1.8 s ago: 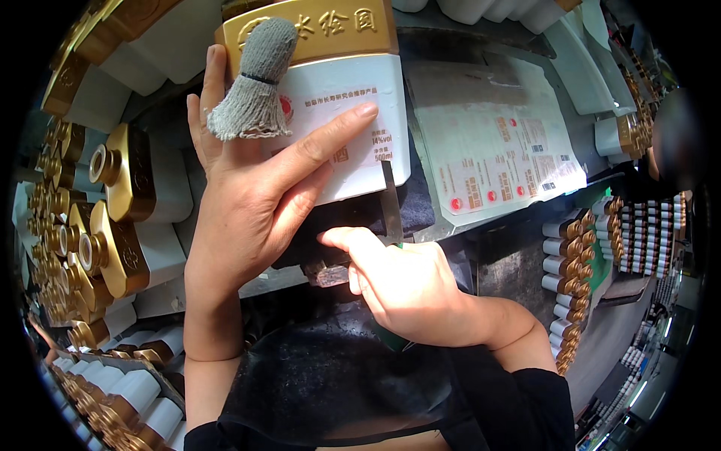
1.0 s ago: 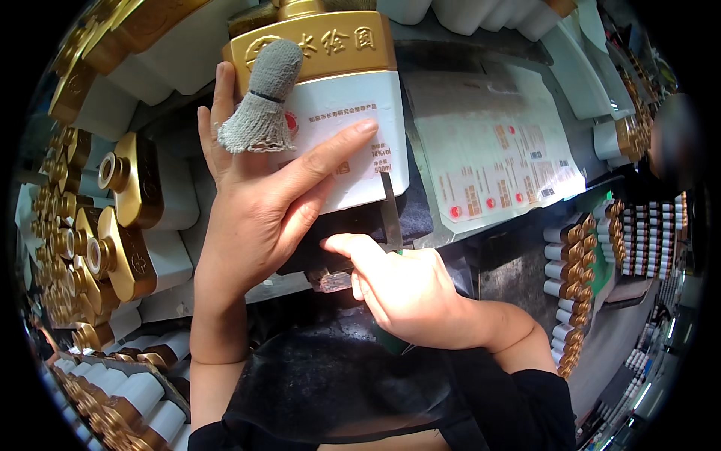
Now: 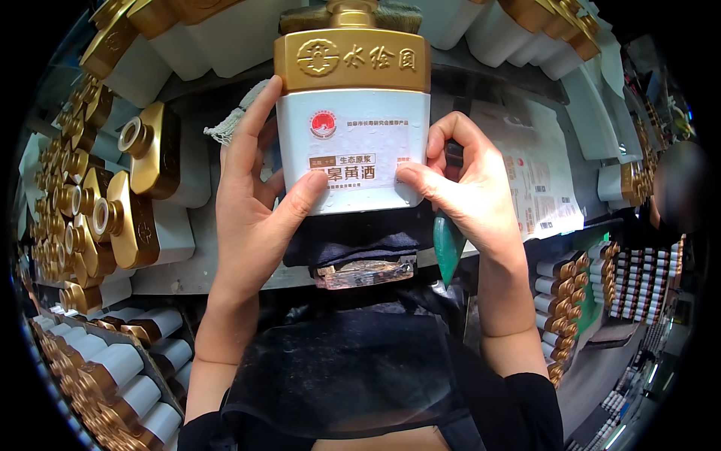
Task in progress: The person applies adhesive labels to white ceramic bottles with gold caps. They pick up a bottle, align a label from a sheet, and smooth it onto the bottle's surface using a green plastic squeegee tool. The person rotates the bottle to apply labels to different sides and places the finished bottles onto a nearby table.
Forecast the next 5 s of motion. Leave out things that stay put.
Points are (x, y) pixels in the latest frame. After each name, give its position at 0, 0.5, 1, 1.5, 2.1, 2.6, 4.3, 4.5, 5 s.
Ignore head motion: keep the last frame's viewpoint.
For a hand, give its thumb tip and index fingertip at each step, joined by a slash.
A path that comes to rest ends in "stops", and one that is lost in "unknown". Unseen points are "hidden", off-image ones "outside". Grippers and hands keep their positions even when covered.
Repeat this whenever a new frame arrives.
green plastic squeegee: (447, 246) (445, 244) (444, 240) (444, 243) (376, 161) (378, 52) (348, 260) stops
thin dark metal strip: (453, 156) (452, 155) (453, 157) (450, 154) (495, 80) outside (406, 211) stops
left hand: (324, 173)/(278, 88) (326, 172)/(279, 85) (326, 173)/(280, 86) (289, 153)/(270, 91) (331, 191)/(279, 93) (250, 169)/(255, 117) (259, 183)/(254, 125) (257, 183)/(252, 126) (266, 180)/(255, 119)
right hand: (397, 170)/(429, 161) (398, 163)/(429, 160) (399, 161)/(432, 160) (409, 152)/(429, 159) (389, 144)/(381, 94) (377, 101)/(353, 77) (346, 269)/(359, 247) (344, 269)/(357, 247) (345, 277)/(361, 255)

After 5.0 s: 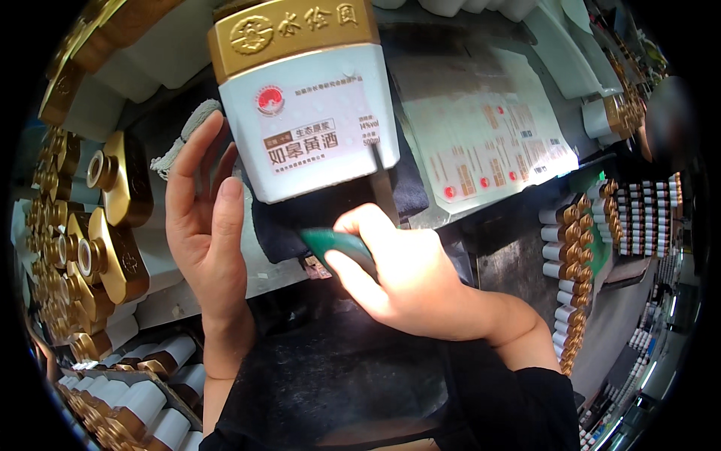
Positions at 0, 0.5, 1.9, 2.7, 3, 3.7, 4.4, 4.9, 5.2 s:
white bottle with gold top: (306, 95) (305, 93) (296, 91) (305, 80) (302, 73) (272, 116) (295, 107) (315, 80) (309, 84)
green plastic squeegee: (335, 248) (421, 178) (430, 178) (472, 232) (478, 222) (592, 78) (613, 86) (511, 187) (409, 179)
clear label with red logo: (318, 122) (317, 126) (309, 123) (321, 111) (372, 160) (585, 57) (553, 61) (372, 122) (334, 110)
left hand: (229, 180)/(206, 121) (289, 102)/(218, 47) (258, 162)/(216, 76) (304, 165)/(296, 148) (335, 226)/(300, 138) (281, 204)/(216, 118) (312, 199)/(225, 101) (338, 215)/(228, 80) (311, 134)/(226, 62)
right hand: (336, 264)/(348, 237) (359, 106)/(407, 113) (375, 94)/(381, 95) (424, 135)/(385, 155) (407, 138)/(412, 141) (596, 62)/(599, 68) (617, 57)/(620, 59) (423, 72)/(410, 56) (374, 85)/(388, 57)

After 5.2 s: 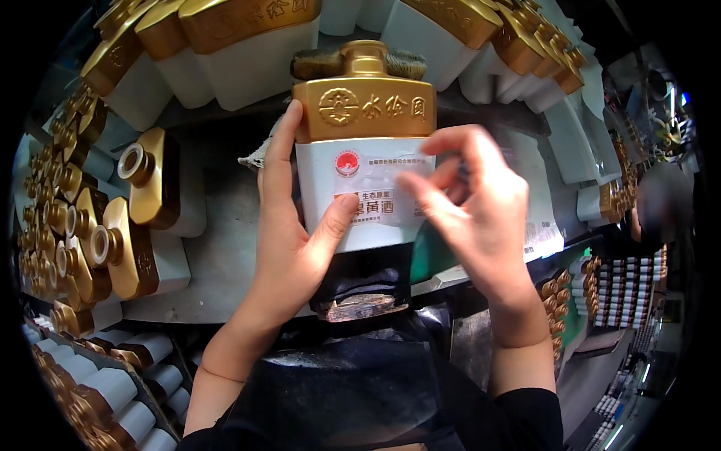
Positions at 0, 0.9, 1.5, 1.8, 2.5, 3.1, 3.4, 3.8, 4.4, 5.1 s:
green plastic squeegee: (426, 257) (435, 269) (385, 356) (384, 357) (382, 355) (387, 357) (478, 278) (451, 269) (462, 256) (370, 271)
thin dark metal strip: hidden (460, 187) (409, 249) (406, 247) (405, 248) (409, 249) (427, 226) (456, 188) (462, 238) (464, 327)
left hand: (356, 202)/(295, 110) (340, 203)/(366, 156) (332, 199)/(358, 156) (324, 198)/(357, 158) (319, 200)/(353, 165) (329, 202)/(356, 161) (294, 187)/(279, 115) (343, 215)/(292, 123) (345, 220)/(295, 123) (306, 212)/(299, 138)
right hand: (417, 174)/(434, 152) (409, 205)/(432, 139) (384, 300)/(365, 274) (377, 295)/(365, 267) (377, 293)/(363, 269) (379, 301)/(367, 269) (463, 195)/(460, 187) (407, 199)/(438, 193) (450, 167)/(454, 173) (394, 268)/(378, 264)

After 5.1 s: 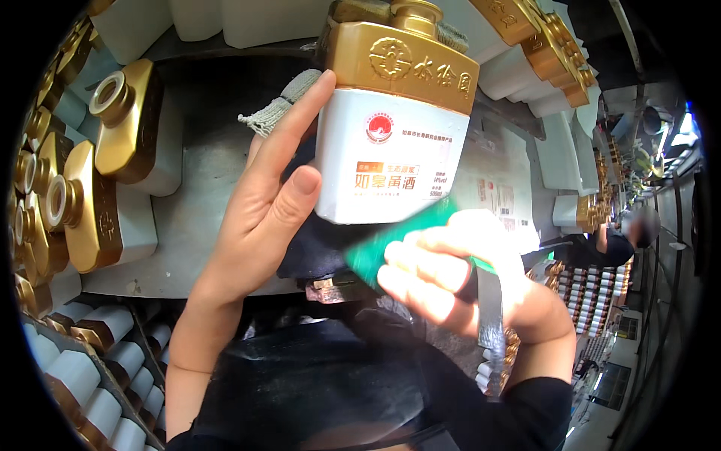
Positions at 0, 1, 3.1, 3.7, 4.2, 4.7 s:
white bottle with gold top: (394, 124) (387, 122) (485, 355) (511, 317) hidden hidden
white bottle with gold top: (575, 211) (575, 211) (575, 211) (575, 211) (573, 210) (550, 298)
green plastic squeegee: (389, 248) (389, 263) (481, 364) (522, 325) (572, 202) (593, 327)
thin dark metal strip: (490, 316) (511, 277) hidden hidden (601, 201) (623, 246)
left hand: (326, 170)/(321, 85) (268, 157)/(276, 95) (484, 138)/(473, 112) (430, 24)/(398, 14) (396, 153)/(378, 124) (491, 348)/(517, 255)
right hand: (412, 247)/(404, 241) (422, 240)/(422, 234) (498, 355)/(495, 357) (538, 315)/(537, 316) (587, 195)/(586, 198) (590, 302)/(585, 292)

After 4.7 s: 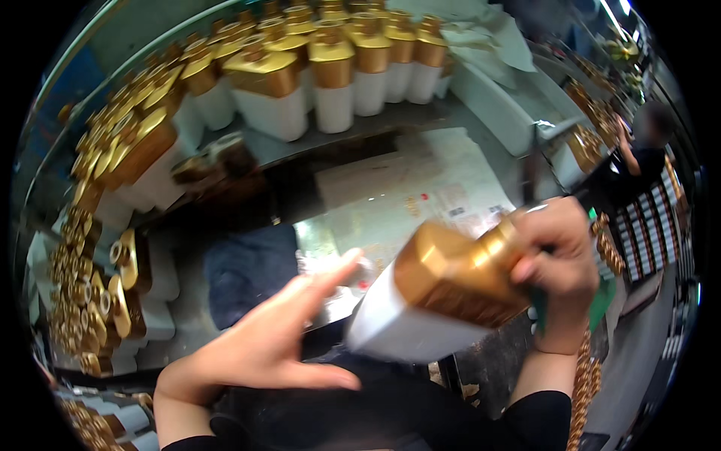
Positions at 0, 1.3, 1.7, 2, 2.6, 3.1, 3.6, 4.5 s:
white bottle with gold top: (434, 295) (206, 269) (214, 263) (237, 243) (227, 237) (225, 239) stops
green plastic squeegee: (541, 307) (492, 179) (495, 170) (465, 209) (289, 285) (302, 299) (293, 274) (298, 283)
thin dark metal strip: (531, 169) (502, 131) (507, 130) (498, 136) hidden hidden hidden hidden
clear label with barcode: hidden (467, 158) (478, 155) (446, 177) (246, 256) (248, 258) (242, 257) (241, 257)
left hand: (352, 364)/(351, 269) (150, 265)/(174, 256) (159, 262)/(167, 250) (259, 311)/(181, 244) (239, 284)/(182, 227) (222, 260)/(175, 217) (208, 240)/(170, 206) (211, 252)/(175, 213)
right hand: (503, 277)/(509, 263) (484, 152)/(484, 145) (488, 146)/(495, 148) (460, 161)/(465, 162) (264, 230)/(275, 224) (263, 262)/(276, 198) (243, 227)/(266, 182) (250, 242)/(271, 187)

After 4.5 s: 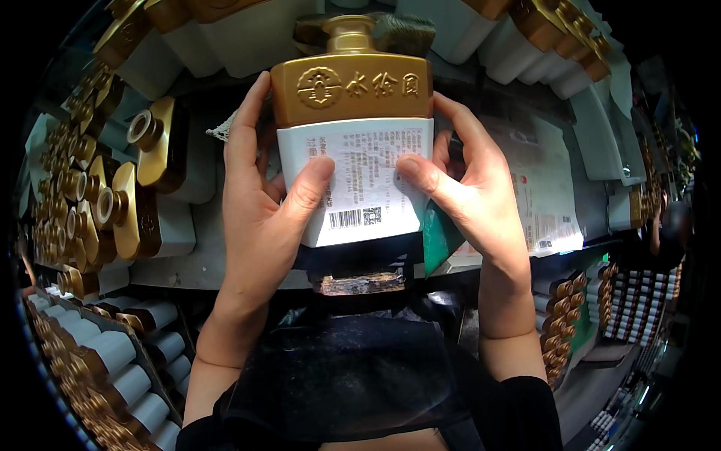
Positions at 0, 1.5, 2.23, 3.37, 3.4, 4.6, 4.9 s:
white bottle with gold top: (355, 147) (342, 146) (346, 147) (374, 174) (377, 163) (343, 132) (333, 133)
green plastic squeegee: (438, 239) (376, 266) (343, 214) (545, 254) (543, 254) (518, 258) (482, 253)
thin dark metal strip: hidden (502, 298) (499, 210) (571, 191) (568, 189) (535, 187) (483, 182)
clear label with red logo: (525, 230) (525, 230) (525, 230) (525, 230) (525, 230) (508, 212) (457, 202)
left hand: (331, 160)/(272, 82) (300, 200)/(277, 117) (249, 188)/(265, 139) (318, 223)/(285, 152) (351, 222)/(331, 160) (278, 209)/(241, 135) (253, 174)/(244, 128)
right hand: (398, 165)/(425, 102) (411, 192)/(392, 173) (408, 177)/(374, 162) (546, 206)/(537, 206) (542, 205)/(534, 203) (506, 208)/(498, 188) (478, 206)/(462, 181)

